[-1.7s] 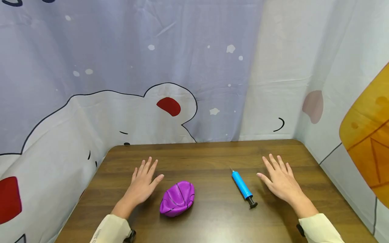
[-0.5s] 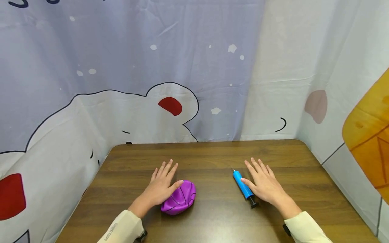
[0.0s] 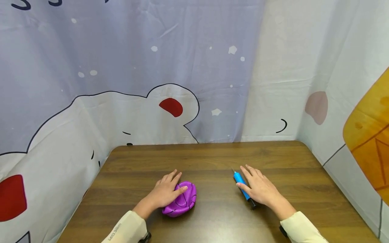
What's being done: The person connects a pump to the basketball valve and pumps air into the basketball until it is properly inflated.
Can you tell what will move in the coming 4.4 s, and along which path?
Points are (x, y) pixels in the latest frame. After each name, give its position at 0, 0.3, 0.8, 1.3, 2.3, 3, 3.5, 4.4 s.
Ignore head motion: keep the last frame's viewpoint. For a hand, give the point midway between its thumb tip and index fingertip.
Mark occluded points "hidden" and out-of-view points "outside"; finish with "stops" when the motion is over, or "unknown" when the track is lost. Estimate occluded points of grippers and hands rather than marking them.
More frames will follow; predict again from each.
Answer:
blue hand pump with black plunger: (244, 188) (244, 187) (244, 187) (246, 187) (247, 173) (240, 172) (236, 173) (231, 175)
left hand: (182, 178) (183, 182) (184, 187) (185, 186) (188, 178) (194, 182) stops
right hand: (236, 173) (235, 175) (234, 178) (236, 179) (238, 169) (229, 169) (225, 171) (219, 174)

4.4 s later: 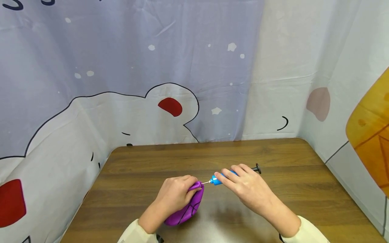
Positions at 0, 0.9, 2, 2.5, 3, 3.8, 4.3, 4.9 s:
purple mini basketball: (186, 205) (183, 206) (183, 206) (180, 203) (174, 198) (168, 194) stops
blue hand pump with black plunger: (232, 175) (226, 178) (222, 181) (219, 181) (213, 181) (209, 179) stops
left hand: (196, 185) (194, 185) (192, 186) (189, 182) (188, 184) (215, 176) stops
right hand: (220, 174) (215, 177) (211, 181) (210, 179) (213, 179) (217, 174) (223, 173) (248, 164)

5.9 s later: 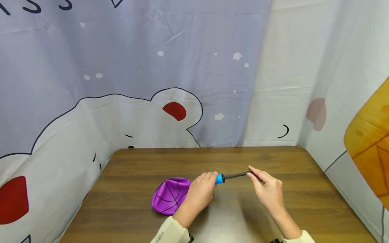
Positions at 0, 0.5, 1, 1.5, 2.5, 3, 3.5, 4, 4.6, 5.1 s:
right hand: (245, 169) (233, 172) (244, 170) (244, 169) (251, 169) (226, 177) (247, 171) (239, 173) (240, 174) (250, 171)

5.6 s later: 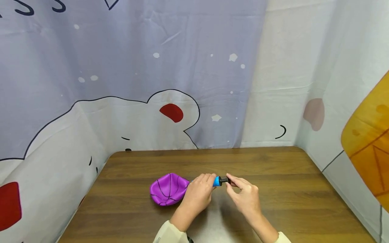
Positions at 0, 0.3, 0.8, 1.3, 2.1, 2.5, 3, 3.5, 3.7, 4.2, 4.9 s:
right hand: (225, 177) (245, 173) (234, 176) (240, 175) (230, 175) (223, 179) (227, 175) (241, 170) (226, 174) (240, 168) (225, 175)

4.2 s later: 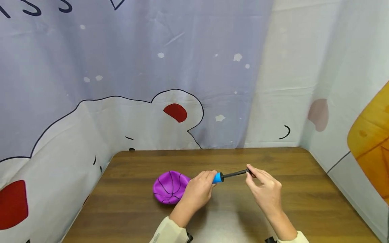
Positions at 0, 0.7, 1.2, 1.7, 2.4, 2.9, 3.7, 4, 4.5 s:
right hand: (245, 168) (229, 175) (250, 169) (237, 172) (250, 166) (236, 173) (252, 166) (243, 168) (232, 174)

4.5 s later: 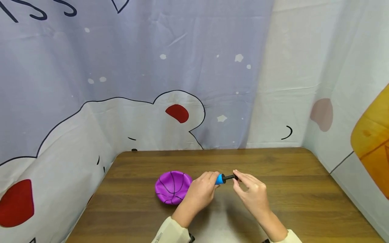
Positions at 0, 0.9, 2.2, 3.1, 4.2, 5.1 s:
right hand: (233, 174) (229, 175) (228, 174) (251, 167) (251, 168) (244, 171)

